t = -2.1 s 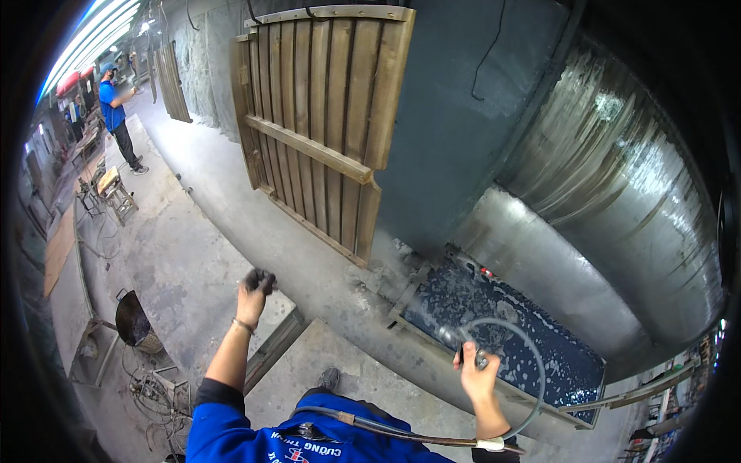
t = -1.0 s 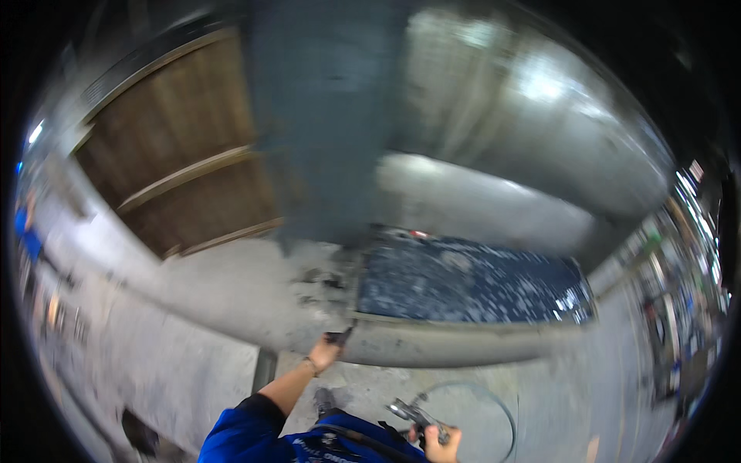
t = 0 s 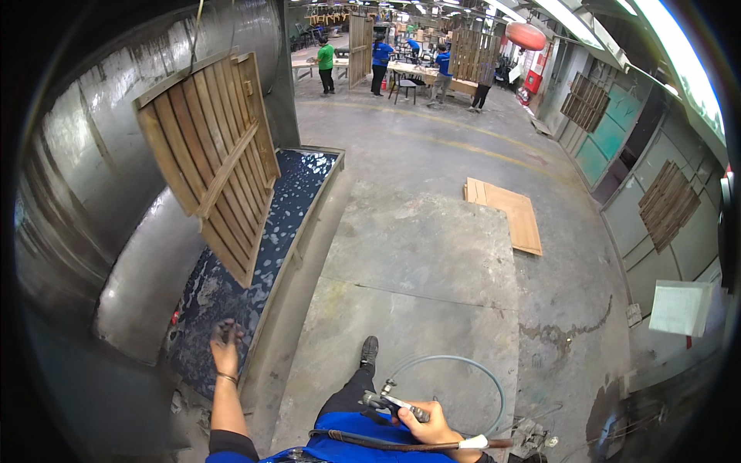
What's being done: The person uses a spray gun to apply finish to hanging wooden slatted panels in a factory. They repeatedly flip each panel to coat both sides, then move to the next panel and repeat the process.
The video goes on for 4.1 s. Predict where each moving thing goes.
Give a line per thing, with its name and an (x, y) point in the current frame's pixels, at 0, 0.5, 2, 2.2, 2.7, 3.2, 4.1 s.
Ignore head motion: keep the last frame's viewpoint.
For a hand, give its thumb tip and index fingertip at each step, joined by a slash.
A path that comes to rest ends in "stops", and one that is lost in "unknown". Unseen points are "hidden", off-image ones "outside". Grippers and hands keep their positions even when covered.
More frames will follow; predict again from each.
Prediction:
metal spray gun with hose: (391, 405) (439, 284) (517, 241) (520, 245) (533, 256) (501, 254) (523, 236)
wooden slatted panel: (218, 168) (213, 163) (468, 133) (467, 154) (439, 163) (427, 169) (378, 160)
left hand: (234, 327)/(231, 322) (206, 251)/(194, 255) (423, 207)/(412, 206) (452, 177)/(437, 174) (479, 144)/(453, 148) (543, 116)/(516, 108) (344, 247)/(328, 256)
right hand: (396, 409)/(390, 410) (448, 281)/(437, 301) (530, 235)/(522, 253) (534, 239)/(523, 259) (546, 253)/(534, 261) (508, 247)/(498, 258) (537, 228)/(528, 248)

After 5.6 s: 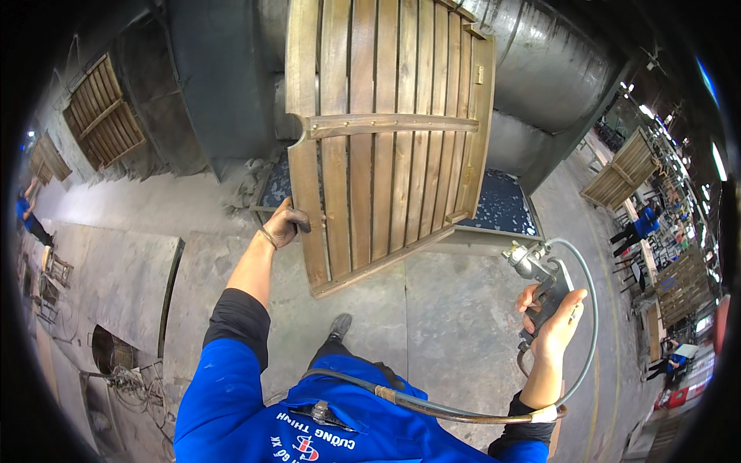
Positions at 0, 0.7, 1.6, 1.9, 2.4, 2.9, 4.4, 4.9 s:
metal spray gun with hose: (540, 270) (553, 219) (501, 121) (507, 83) (531, 113) (542, 93) (458, 162) (436, 163)
wooden slatted panel: (388, 133) (383, 130) (386, 110) (384, 105) (362, 95) (351, 74) (349, 79) (345, 78)
left hand: (302, 222)/(314, 197) (287, 220)/(299, 193) (321, 207)/(316, 199) (321, 200)/(316, 194) (280, 158)/(270, 153) (261, 61)/(245, 62) (261, 65)/(240, 71) (259, 67)/(250, 68)
right hand: (588, 283)/(534, 298) (577, 217)/(548, 236) (544, 97)/(511, 132) (515, 63)/(518, 98) (540, 109)/(533, 134) (548, 96)/(532, 108) (460, 157)/(458, 171) (437, 162)/(434, 166)

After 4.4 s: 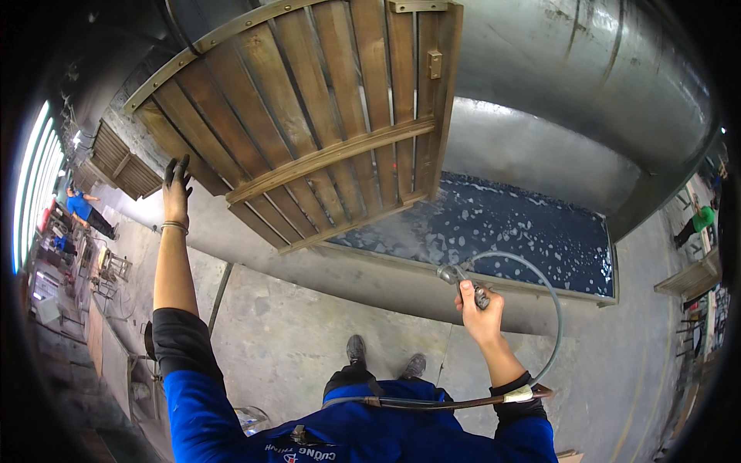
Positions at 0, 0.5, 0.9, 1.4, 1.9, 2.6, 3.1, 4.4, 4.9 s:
metal spray gun with hose: (461, 284) (425, 280) (397, 289) (455, 280) (390, 298) (473, 298) (497, 283) (371, 242) (317, 260)
wooden slatted panel: (324, 127) (311, 131) (306, 134) (322, 145) (312, 148) (306, 141) (307, 138) (299, 134) (291, 138)
left hand: (181, 160)/(178, 158) (175, 167)/(180, 159) (179, 165)/(181, 160) (170, 166)/(180, 158) (175, 167)/(182, 158) (192, 167)/(191, 160) (200, 164)/(195, 156) (197, 199)/(191, 170) (193, 214)/(190, 182)
right hand: (464, 280)/(460, 296) (424, 283)/(426, 280) (397, 296)/(400, 289) (452, 281)/(452, 296) (391, 301)/(391, 307) (482, 316)/(467, 314) (479, 347)/(501, 284) (365, 289)/(379, 224) (332, 315)/(318, 236)

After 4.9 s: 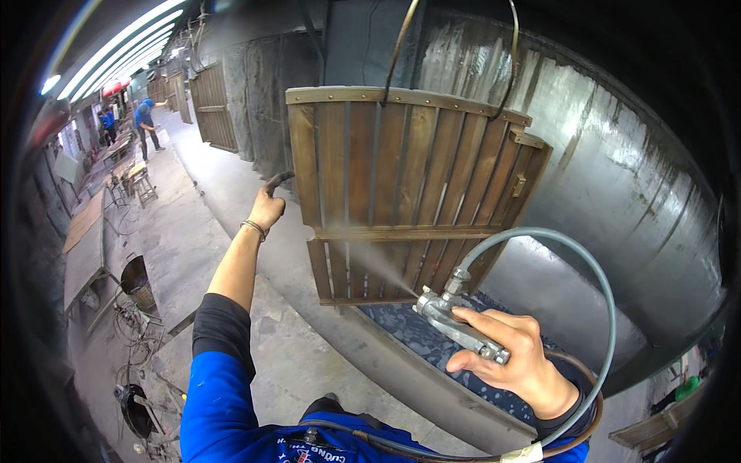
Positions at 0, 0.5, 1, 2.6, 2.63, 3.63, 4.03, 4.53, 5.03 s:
metal spray gun with hose: (454, 323) (395, 278) (599, 246) (643, 411) (649, 413) (464, 447) (454, 425) (522, 364) (456, 333)
wooden slatted panel: (405, 199) (409, 198) (390, 207) (402, 205) (402, 207) (389, 198) (406, 176) (389, 163) (377, 160)
left hand: (278, 206)/(292, 175) (271, 197)/(290, 175) (277, 192)/(278, 179) (384, 232)/(386, 212) (383, 228)/(389, 214) (425, 203)/(429, 207) (412, 175)/(401, 151) (354, 173)/(329, 152) (303, 277)/(298, 253)
right hand: (440, 372)/(465, 304) (379, 348)/(414, 267) (618, 255)/(582, 272) unknown

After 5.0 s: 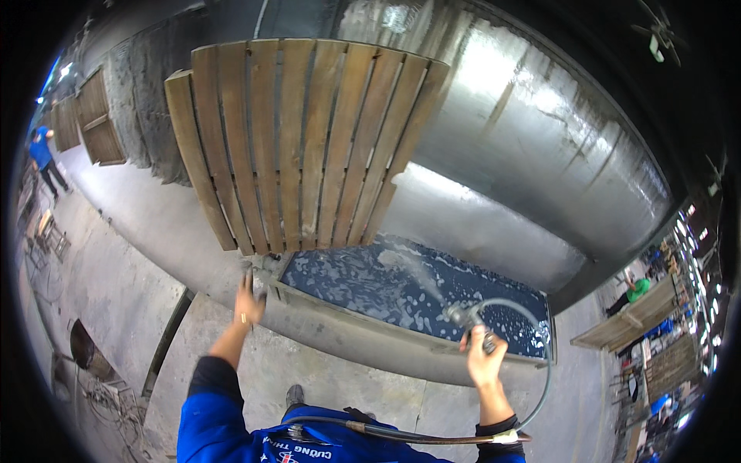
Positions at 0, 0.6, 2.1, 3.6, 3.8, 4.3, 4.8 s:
metal spray gun with hose: (469, 323) (447, 310) (378, 250) (124, 208) (100, 183) (161, 251) (245, 429)
left hand: (262, 298)/(246, 274) (263, 396)/(258, 395) (248, 446)/(249, 449) (184, 414)/(188, 421) (176, 386)/(180, 391) (175, 418)/(179, 426) (172, 395)/(170, 391)
right hand: (476, 326)/(466, 341) (455, 307)/(446, 321) (354, 286)/(390, 244) (116, 240)/(132, 197) (95, 207)/(106, 171) (151, 262)/(170, 257) (243, 425)/(241, 437)

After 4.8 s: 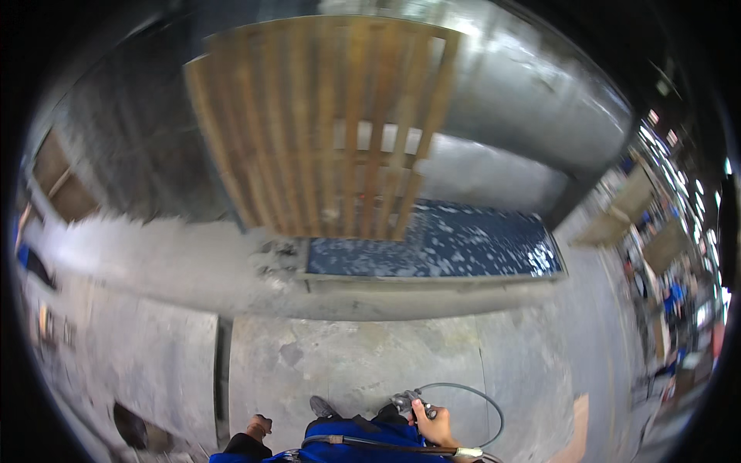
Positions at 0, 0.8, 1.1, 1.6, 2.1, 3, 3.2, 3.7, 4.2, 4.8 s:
metal spray gun with hose: (412, 404) (518, 408) (525, 404) (571, 352) (595, 333) (577, 380) (573, 388) (567, 392) (578, 392) (575, 383)
left hand: (274, 430)/(268, 427) (467, 326)/(451, 333) (493, 326)/(481, 331) (528, 305)/(526, 309) (536, 297)/(541, 298) (578, 244)/(580, 237) (577, 217)/(577, 205) (575, 203)/(571, 190) (584, 229)/(578, 217) (585, 253)/(577, 248)
right hand: (412, 400)/(410, 415) (520, 409)/(506, 418) (526, 404)/(515, 412) (573, 351)/(564, 363) (596, 331)/(589, 336) (580, 373)/(573, 379) (575, 381)/(567, 390) (571, 384)/(563, 392) (581, 386)/(570, 392) (579, 374)/(568, 387)

